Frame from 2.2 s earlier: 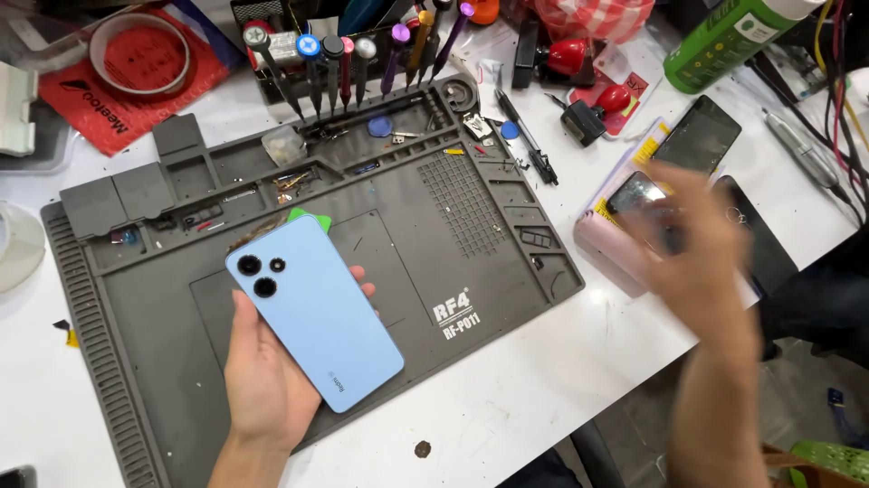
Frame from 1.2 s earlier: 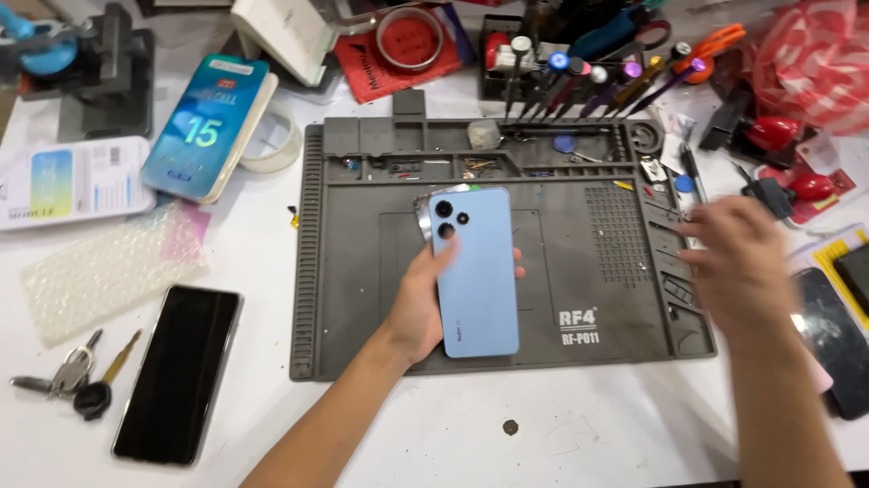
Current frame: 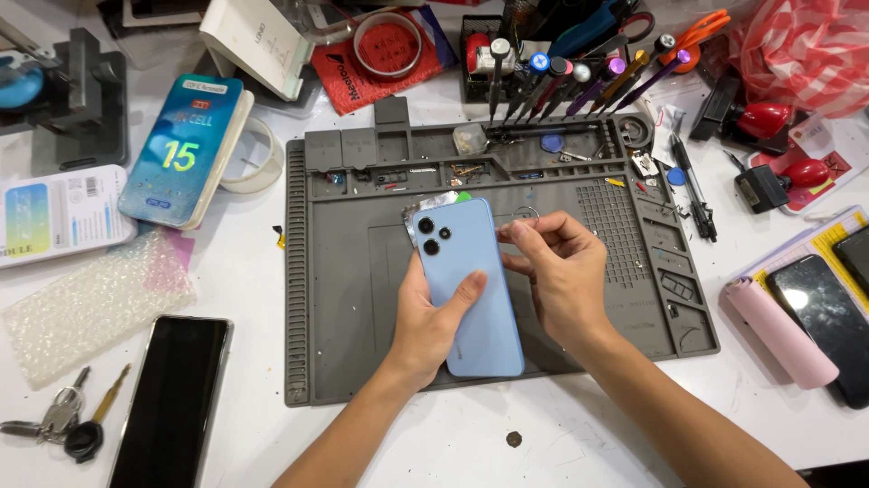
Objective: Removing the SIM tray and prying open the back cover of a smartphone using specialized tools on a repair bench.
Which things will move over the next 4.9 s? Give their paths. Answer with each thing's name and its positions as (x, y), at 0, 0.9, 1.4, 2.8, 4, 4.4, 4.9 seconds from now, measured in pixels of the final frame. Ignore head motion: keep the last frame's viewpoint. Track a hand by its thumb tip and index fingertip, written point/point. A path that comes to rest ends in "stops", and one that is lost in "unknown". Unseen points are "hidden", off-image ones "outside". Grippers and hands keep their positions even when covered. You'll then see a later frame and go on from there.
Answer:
light blue Redmi smartphone: (468, 287) (470, 290) (465, 294) (468, 298) (471, 299) (468, 298) (453, 295)
small black SIM tray: hidden hidden hidden hidden (513, 236) (516, 234) (507, 255)
metal SIM ejector pin: (521, 217) (522, 221) (593, 181) hidden hidden hidden hidden
left hand: (488, 268)/(468, 254) (484, 268)/(475, 250) (479, 268)/(468, 270) (477, 273)/(466, 257) (476, 273)/(468, 259) (475, 270)/(465, 270) (461, 254)/(446, 266)
right hand: (515, 226)/(521, 234) (520, 227)/(527, 234) (581, 187)/(595, 166) (508, 238)/(501, 242) (519, 221)/(513, 239) (528, 222)/(530, 234) (510, 261)/(518, 263)

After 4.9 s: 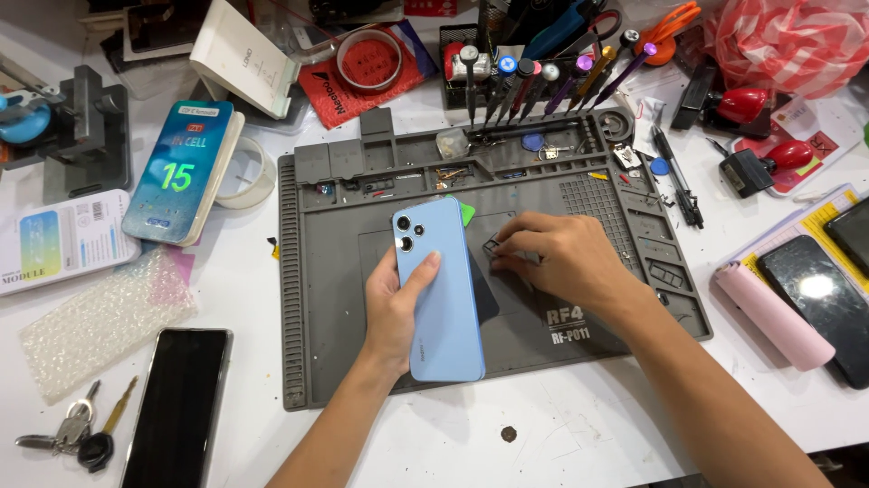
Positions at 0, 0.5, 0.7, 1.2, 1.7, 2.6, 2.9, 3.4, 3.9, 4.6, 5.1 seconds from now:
light blue Redmi smartphone: (439, 289) (437, 297) (448, 291) (455, 296) (448, 298) (347, 262) (420, 264) (469, 273) (468, 274) (488, 284) (485, 280)
green-handled metal pry blade: (464, 213) (464, 213) (464, 213) (464, 213) (464, 213) (452, 213) (508, 190) (520, 213) (513, 224) (481, 234) (474, 238)
left hand: (444, 248)/(431, 261) (447, 244)/(437, 264) (469, 270)/(446, 263) (446, 262)/(448, 261) (437, 256)/(430, 275) (291, 207)/(307, 208) (382, 231)/(387, 223) (422, 244)/(449, 246) (425, 243)/(451, 250) (446, 262)/(437, 252) (426, 261)/(471, 262)
right hand: (497, 255)/(504, 256) (488, 246)/(483, 236) (479, 270)/(465, 241) (466, 264)/(461, 250) (522, 228)/(519, 208) (450, 234)/(465, 200) (511, 213)/(501, 197) (513, 209)/(511, 222) (495, 259)/(495, 193) (480, 239)/(477, 231) (477, 242)/(468, 237)

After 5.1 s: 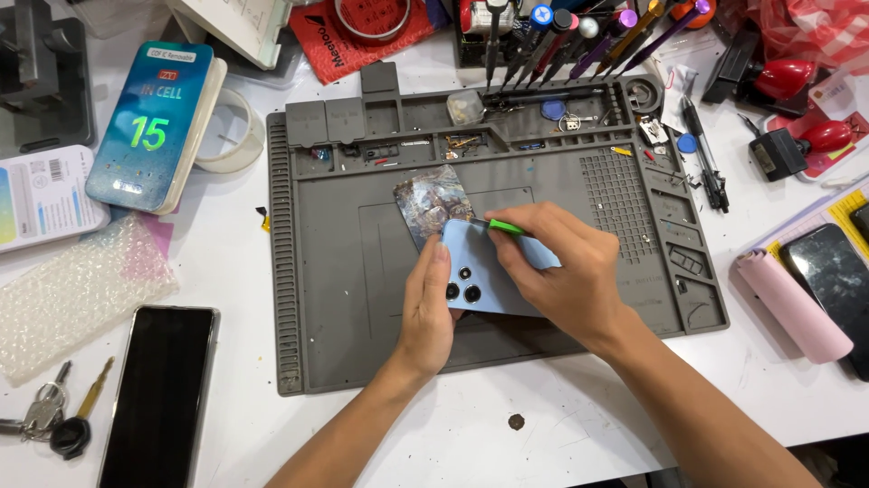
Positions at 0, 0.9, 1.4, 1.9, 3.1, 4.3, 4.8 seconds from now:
light blue Redmi smartphone: (502, 268) (506, 271) (494, 267) (498, 267) (471, 283) stops
green-handled metal pry blade: (498, 225) (495, 253) (484, 223) (479, 210) (480, 203) (475, 197) (472, 200)
left hand: (438, 246)/(487, 248) (446, 250)/(479, 272) (436, 254)/(464, 267) (438, 255)/(463, 258) (407, 225)/(416, 293) (411, 231)/(428, 297) (412, 230)/(425, 297)
right hand: (496, 227)/(488, 221) (501, 248)/(496, 245) (490, 215)/(478, 216) (485, 206)/(473, 205) (467, 205)/(480, 219) (459, 202)/(471, 220) (456, 204)/(466, 224)

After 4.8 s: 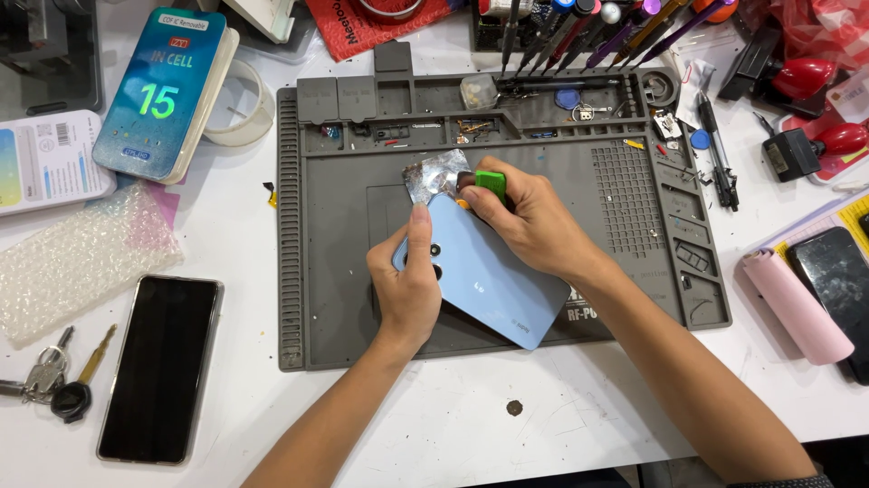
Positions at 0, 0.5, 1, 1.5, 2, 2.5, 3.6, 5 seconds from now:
light blue Redmi smartphone: (482, 271) (479, 271) (359, 237) (401, 259) (412, 263) (429, 280) (451, 285) (453, 296)
green-handled metal pry blade: (483, 183) (490, 180) (334, 142) (412, 171) (429, 184) (451, 186) (509, 215) (519, 237)
thin plastic sheet with one printed side: (437, 179) (437, 179) (437, 179) (461, 218) (456, 216) hidden (563, 253) (566, 253)
left hand: (422, 210)/(432, 278) (424, 203)/(423, 269) (239, 142)/(307, 165) (324, 155)/(379, 188) (339, 153)/(379, 201) (374, 166)/(408, 208) (454, 218)/(460, 210) (486, 234)/(474, 225)
right hand: (467, 187)/(476, 208) (471, 186)/(486, 209) (481, 204)/(507, 204) (453, 263)/(485, 176) (426, 252)/(456, 137) (496, 197)/(470, 151) (522, 234)/(508, 206) (510, 230)/(511, 215)

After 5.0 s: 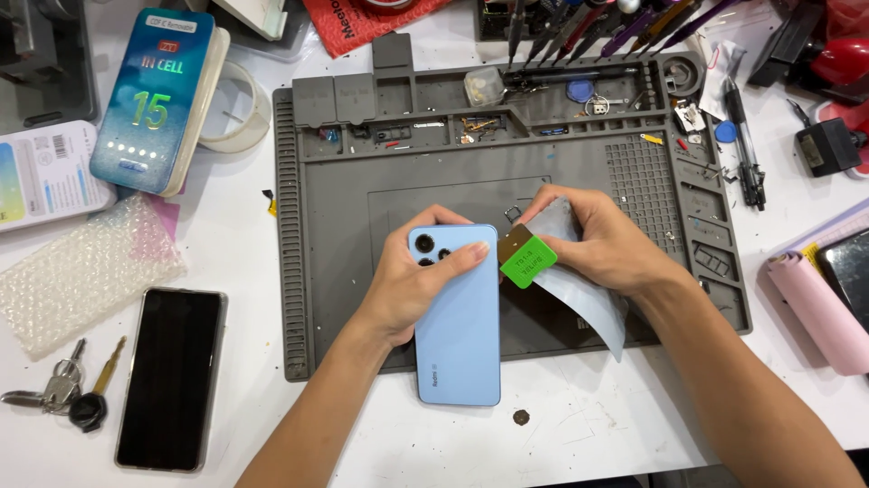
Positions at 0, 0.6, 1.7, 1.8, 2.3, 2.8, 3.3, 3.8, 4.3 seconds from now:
green-handled metal pry blade: (524, 258) (521, 255) (513, 236) (512, 236) (521, 231) (685, 119) (617, 84) (559, 98) (559, 98)
thin plastic sheet with one printed side: (573, 275) (565, 274) (548, 248) (554, 250) (561, 257) (560, 240) (563, 248) (561, 283) (556, 281)
left hand: (490, 251)/(478, 238) (488, 251)/(471, 245) (472, 238)/(463, 226) (472, 238)/(462, 228) (491, 243)/(476, 230) (463, 236)/(446, 219) (453, 226)/(447, 221) (463, 231)/(456, 219) (466, 239)/(442, 229)
right hand: (516, 241)/(517, 225) (503, 243)/(508, 223) (512, 249)/(537, 245) (518, 244)/(533, 253) (525, 228)/(530, 242) (702, 124)/(695, 145) (652, 64)/(641, 61) (507, 256)/(533, 257) (491, 246)/(513, 248)

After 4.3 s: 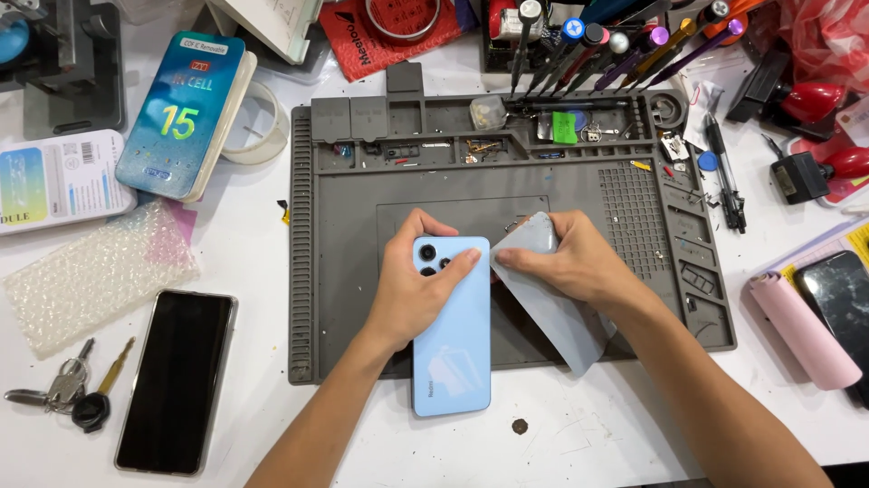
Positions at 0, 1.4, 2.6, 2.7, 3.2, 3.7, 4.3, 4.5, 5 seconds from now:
light blue Redmi smartphone: (452, 325) (476, 282) (469, 279) (469, 280) (470, 277) (467, 276) (458, 268) (451, 262) (446, 258)
thin plastic sheet with one printed side: (554, 293) (564, 265) (573, 244) (573, 244) (548, 194) (536, 181) (552, 162) (544, 140) (534, 127)
small black SIM tray: (516, 225) (516, 225) (516, 225) (516, 225) (516, 225) (516, 225) (519, 236) (517, 234) (677, 213)
left hand: (471, 251)/(448, 241) (428, 188)/(507, 194) (435, 183)/(519, 214) (436, 185)/(521, 217) (434, 177)/(518, 200) (438, 184)/(514, 211) (413, 178)/(503, 211) (396, 182)/(486, 198) (384, 180)/(471, 192)
right hand: (493, 259)/(514, 262) (521, 219)/(530, 223) (513, 214)/(522, 211) (515, 214)/(527, 213) (511, 206)/(520, 201) (508, 201)/(514, 178) (525, 246)/(538, 233) (529, 244)/(535, 233) (696, 217)/(691, 218)

